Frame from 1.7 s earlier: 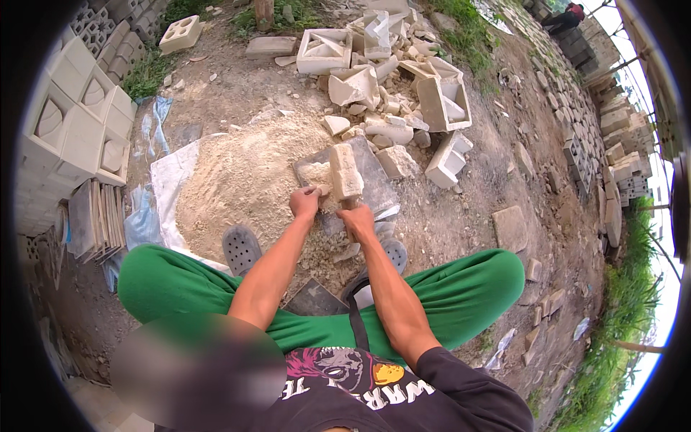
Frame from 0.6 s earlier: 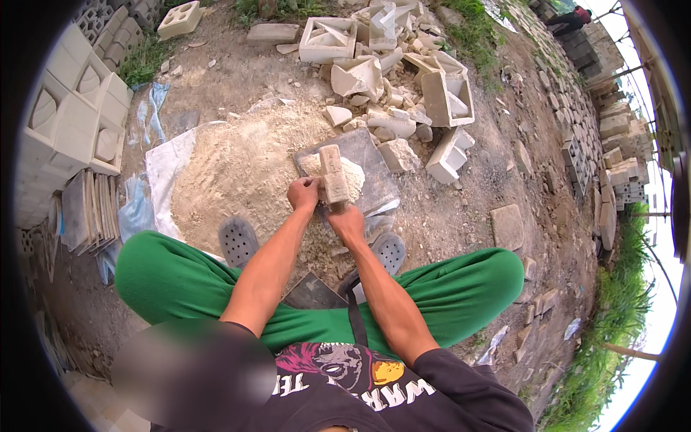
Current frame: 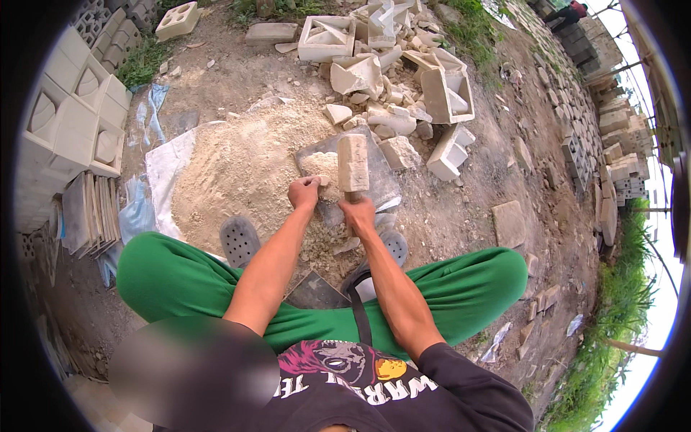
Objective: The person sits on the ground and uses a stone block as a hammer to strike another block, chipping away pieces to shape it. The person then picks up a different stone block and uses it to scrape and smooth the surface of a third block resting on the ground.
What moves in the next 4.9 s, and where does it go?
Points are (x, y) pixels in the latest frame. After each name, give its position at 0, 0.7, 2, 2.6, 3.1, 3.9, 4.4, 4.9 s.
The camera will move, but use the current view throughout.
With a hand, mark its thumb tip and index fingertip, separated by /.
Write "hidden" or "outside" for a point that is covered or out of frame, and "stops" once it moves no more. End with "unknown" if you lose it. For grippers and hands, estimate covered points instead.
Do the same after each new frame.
block-headed wooden mallet: (353, 165) (358, 172) (347, 190) (361, 187) (359, 182) (356, 175) (342, 180) (349, 177)
left hand: (316, 177)/(313, 178) (321, 177)/(317, 181) (322, 177)/(319, 182) (322, 177)/(320, 180) (323, 176)/(320, 182) (320, 177)/(318, 174) (325, 179)/(321, 177) (301, 187)/(298, 180)
right hand: (341, 202)/(345, 205) (342, 210)/(350, 212) (338, 224)/(346, 222) (344, 224)/(350, 224) (346, 217)/(351, 217) (340, 215)/(348, 213) (338, 217)/(348, 215) (343, 215)/(348, 219)

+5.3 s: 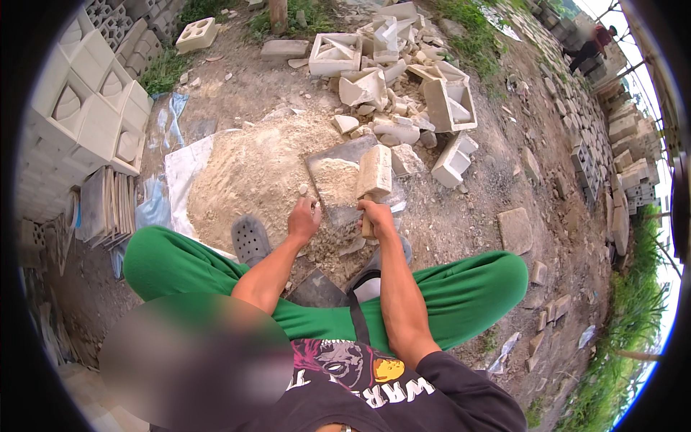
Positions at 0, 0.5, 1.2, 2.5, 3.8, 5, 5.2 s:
block-headed wooden mallet: (374, 175) (361, 144) (361, 163) (362, 162) (363, 143) (359, 164) (371, 137)
left hand: (318, 210)/(316, 205) (310, 191)/(306, 180) (307, 191)/(304, 184) (325, 181)/(323, 180) (331, 180)/(332, 174) (331, 185)/(331, 178) (321, 186)/(320, 180)
right hand: (358, 205)/(361, 212) (350, 190)/(357, 189) (347, 202)/(356, 202) (348, 194)/(357, 189) (353, 186)/(359, 188) (352, 203)/(360, 205) (354, 181)/(359, 184)

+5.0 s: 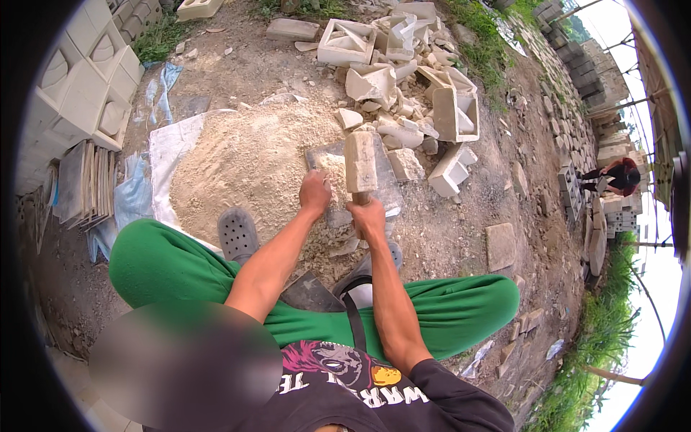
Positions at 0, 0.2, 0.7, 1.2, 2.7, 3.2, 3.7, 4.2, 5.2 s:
block-headed wooden mallet: (361, 164) (380, 140) (363, 175) (365, 180) (372, 180) (372, 181) (369, 156) (359, 176) (343, 178)
left hand: (327, 182)/(328, 174) (317, 181)/(316, 175) (325, 186)/(323, 181) (338, 177)/(339, 174) (333, 202)/(329, 195) (336, 198)/(332, 195) (319, 190)/(317, 183) (329, 191)/(326, 185) (317, 180)/(318, 175)
right hand: (349, 205)/(356, 206) (357, 183)/(361, 187) (351, 214)/(356, 220) (354, 215)/(361, 220) (354, 215)/(357, 221) (355, 213)/(356, 219) (355, 196)/(359, 201) (350, 214)/(354, 220) (342, 210)/(348, 211)

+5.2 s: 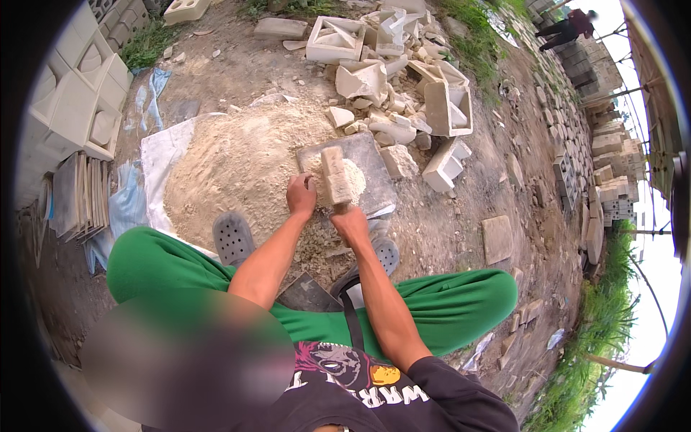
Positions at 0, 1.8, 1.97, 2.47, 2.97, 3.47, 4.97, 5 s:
block-headed wooden mallet: (336, 177) (344, 157) (316, 178) (335, 170) (304, 182) (355, 174) (337, 208) (337, 209)
dark gray square tile: (349, 177) (271, 163) (266, 159) (265, 160) (269, 155) (342, 166) (344, 185) (344, 185)
left hand: (310, 181)/(310, 175) (250, 180)/(248, 182) (247, 177)/(244, 178) (248, 182)/(249, 183) (241, 178)/(240, 178) (311, 188)/(282, 173) (368, 110)/(363, 101) (367, 108)/(362, 102)
right hand: (336, 210)/(342, 210) (323, 204)/(328, 206) (310, 221)/(314, 225) (309, 222)/(312, 220) (302, 236)/(306, 229) (340, 225)/(346, 222) (332, 237)/(342, 243) (331, 237)/(341, 244)

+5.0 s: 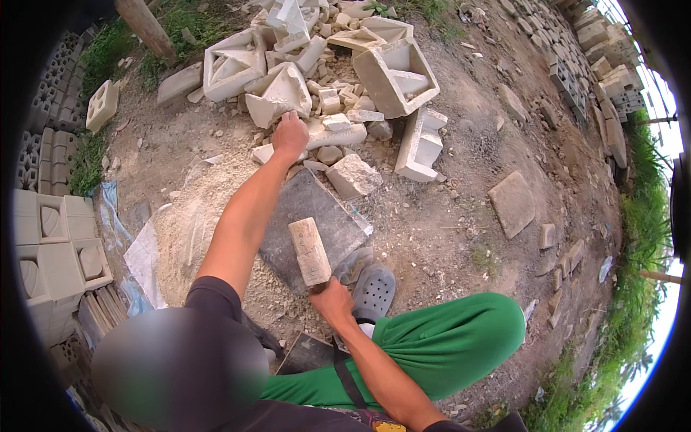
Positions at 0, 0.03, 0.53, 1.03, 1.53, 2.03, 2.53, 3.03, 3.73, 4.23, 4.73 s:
block-headed wooden mallet: (310, 253) (310, 253) (308, 247) (312, 227) (316, 224) (306, 208) (303, 212) (296, 215) (295, 218) (291, 216) (296, 213)
small cream block fragment: (292, 116) (292, 116) (292, 119) (283, 225) (282, 237) (286, 237) (285, 240) (286, 238) (285, 242) stops
left hand: (302, 124)/(293, 115) (301, 121)/(294, 116) (288, 121)/(285, 118) (275, 226)/(277, 232) (282, 242)/(275, 232) (283, 246)/(281, 241) (274, 249)/(277, 248) (279, 249)/(281, 249) (280, 247)/(281, 242) (277, 249)/(277, 247) (280, 249)/(280, 250)
right hand: (314, 288)/(329, 286) (313, 288)/(328, 287) (310, 284)/(324, 282) (310, 273)/(324, 271) (315, 269)/(330, 265) (304, 256)/(314, 252) stops

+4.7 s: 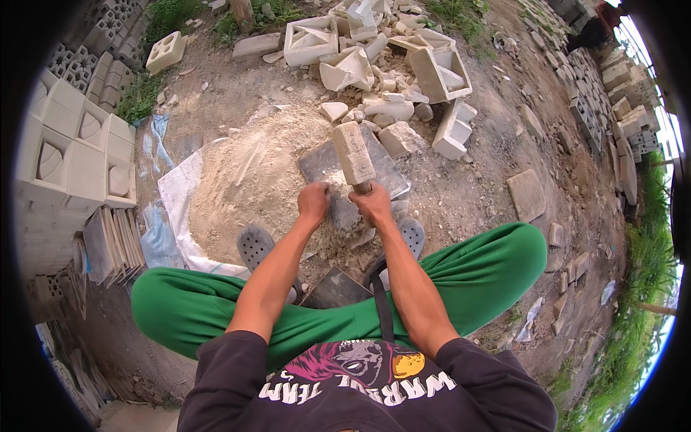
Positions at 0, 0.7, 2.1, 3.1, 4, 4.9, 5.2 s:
block-headed wooden mallet: (353, 156) (352, 162) (355, 164) (377, 159) (357, 159) (355, 155) (349, 167)
left hand: (328, 189)/(327, 192) (329, 189)/(331, 189) (331, 187)/(335, 179) (335, 182)/(336, 176) (336, 189)/(331, 183) stops

